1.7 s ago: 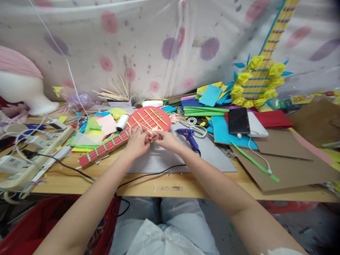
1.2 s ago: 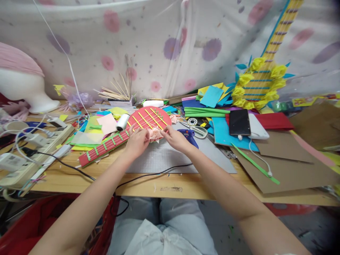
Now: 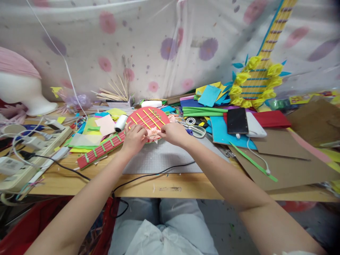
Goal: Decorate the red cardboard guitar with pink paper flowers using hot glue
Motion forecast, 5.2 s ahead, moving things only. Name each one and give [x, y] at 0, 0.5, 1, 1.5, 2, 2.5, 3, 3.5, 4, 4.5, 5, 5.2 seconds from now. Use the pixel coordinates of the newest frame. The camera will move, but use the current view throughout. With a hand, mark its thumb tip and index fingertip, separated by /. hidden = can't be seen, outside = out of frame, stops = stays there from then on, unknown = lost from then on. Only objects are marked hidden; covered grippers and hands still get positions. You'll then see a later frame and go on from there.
left hand: [147, 136]/[146, 136] [148, 136]/[148, 138] [149, 136]/[150, 140] [148, 137]/[151, 139] [153, 138]/[151, 137] stops
right hand: [158, 132]/[163, 135] [159, 134]/[164, 137] [161, 135]/[164, 135] stops

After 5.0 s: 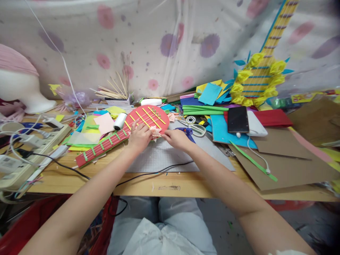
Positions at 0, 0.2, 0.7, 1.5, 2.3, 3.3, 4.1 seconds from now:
right hand: [162, 135]/[165, 138] [160, 135]/[165, 139] [161, 130]/[165, 130] [164, 137]/[164, 137] [164, 137]/[164, 137] [164, 137]/[164, 138] [173, 136]/[174, 138]

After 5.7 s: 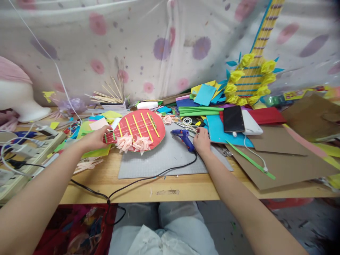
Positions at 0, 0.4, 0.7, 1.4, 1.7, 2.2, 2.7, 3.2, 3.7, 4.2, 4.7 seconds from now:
red cardboard guitar: [133, 132] [129, 130] [125, 129] [130, 144] [135, 142] stops
blue hot glue gun: [184, 137] [184, 137] [184, 137] [184, 137] [184, 137] [184, 137] [184, 134] [189, 129] [179, 123] [151, 127] [153, 126]
pink paper flower: [142, 145] [134, 144] [128, 144] [123, 158] [122, 152] stops
pink paper flower: hidden hidden hidden hidden hidden hidden hidden hidden [128, 123] [127, 129] [130, 130]
right hand: [198, 136]/[195, 130] [199, 135]/[195, 129] [198, 135]/[192, 133] [197, 135]/[191, 132] [198, 137]/[191, 132] [196, 143]/[188, 132] [183, 145]/[184, 140] [186, 138]/[186, 135] [174, 130]/[174, 128] [146, 130]/[153, 136] [147, 130]/[155, 134]

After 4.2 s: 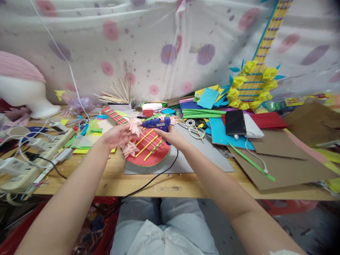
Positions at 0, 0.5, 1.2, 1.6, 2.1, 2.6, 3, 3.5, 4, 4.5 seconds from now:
blue hot glue gun: [160, 125] [161, 124] [162, 126] [163, 124] [163, 127] [188, 126] [186, 132] stops
pink paper flower: [135, 127] [138, 128] [138, 129] [139, 129] [139, 128] [140, 125] [151, 126] stops
left hand: [131, 126]/[137, 124] [134, 127]/[140, 124] [135, 127]/[140, 125] [136, 128]/[140, 126] [136, 127]/[138, 125] [140, 126]/[140, 123] [150, 130]/[152, 121] stops
right hand: [154, 129]/[159, 134] [154, 129]/[161, 133] [155, 131]/[162, 135] [156, 128]/[163, 134] [156, 132]/[162, 137] [182, 128]/[184, 131] [186, 123]/[192, 118] [157, 131]/[159, 123] [154, 132]/[156, 129] [154, 130]/[156, 128]

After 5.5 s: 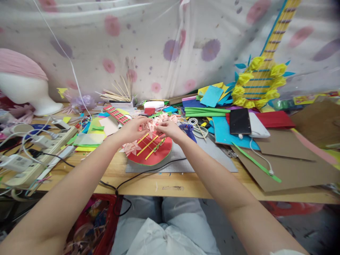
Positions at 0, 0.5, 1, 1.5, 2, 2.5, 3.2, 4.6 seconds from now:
red cardboard guitar: [143, 140] [143, 140] [143, 140] [137, 132] stops
pink paper flower: [152, 127] [151, 127] [145, 126] [147, 131] [148, 146] [146, 147] stops
left hand: [149, 130]/[153, 121] [147, 129]/[152, 120] [142, 128]/[147, 119] [143, 131]/[149, 124] [144, 146]/[155, 139] [141, 146]/[154, 137] [139, 137]/[147, 124] [132, 148]/[146, 138]
right hand: [154, 129]/[157, 131] [157, 128]/[160, 130] [163, 143]/[167, 142] [162, 133]/[164, 131] [164, 135]/[165, 133] stops

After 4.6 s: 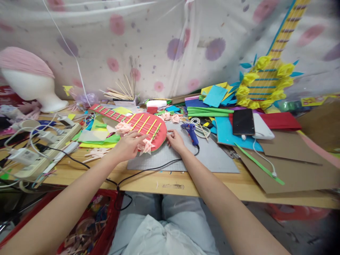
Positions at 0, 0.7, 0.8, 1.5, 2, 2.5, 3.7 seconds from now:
red cardboard guitar: [139, 129] [139, 129] [139, 129] [139, 129] [139, 126] [140, 127] [147, 120]
left hand: [134, 146]/[147, 136] [135, 146]/[148, 136] [134, 146]/[148, 136] [122, 129]/[132, 113] [126, 126]/[134, 112] [139, 127]/[147, 116] [160, 115]/[159, 110]
right hand: [166, 134]/[166, 132] [165, 135]/[167, 133] [165, 135]/[167, 133] [165, 136]/[167, 133] [165, 137]/[167, 131] [162, 137]/[162, 134] [203, 121]/[204, 129]

